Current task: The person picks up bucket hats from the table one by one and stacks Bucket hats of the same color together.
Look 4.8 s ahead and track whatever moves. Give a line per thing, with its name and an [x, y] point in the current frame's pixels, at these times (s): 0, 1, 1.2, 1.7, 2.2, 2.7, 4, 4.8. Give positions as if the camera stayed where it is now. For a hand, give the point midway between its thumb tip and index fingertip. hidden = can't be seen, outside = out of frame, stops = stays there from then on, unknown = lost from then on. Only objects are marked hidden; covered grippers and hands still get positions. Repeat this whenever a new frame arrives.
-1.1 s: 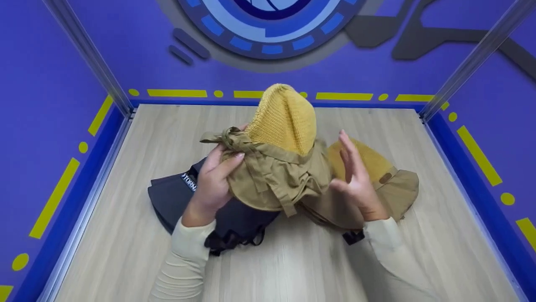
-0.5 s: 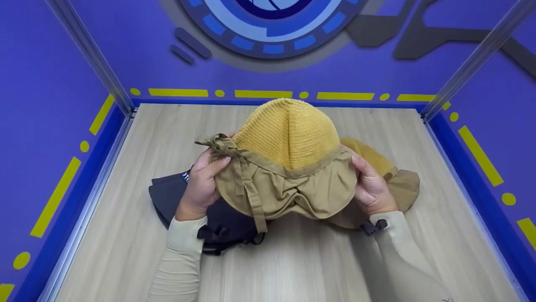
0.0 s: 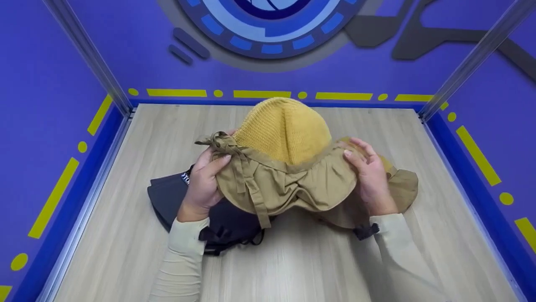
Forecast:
yellow and khaki bucket hat with bow: [285, 159] [336, 148] [343, 146] [333, 145] [321, 150] [352, 158] [352, 183] [352, 180]
stack of dark navy bucket hats: [214, 206] [214, 206] [214, 206] [214, 206] [214, 206] [214, 206] [214, 206] [220, 191]
left hand: [236, 145] [275, 151] [269, 154] [263, 151] [262, 148] [295, 158] [289, 188] [244, 197]

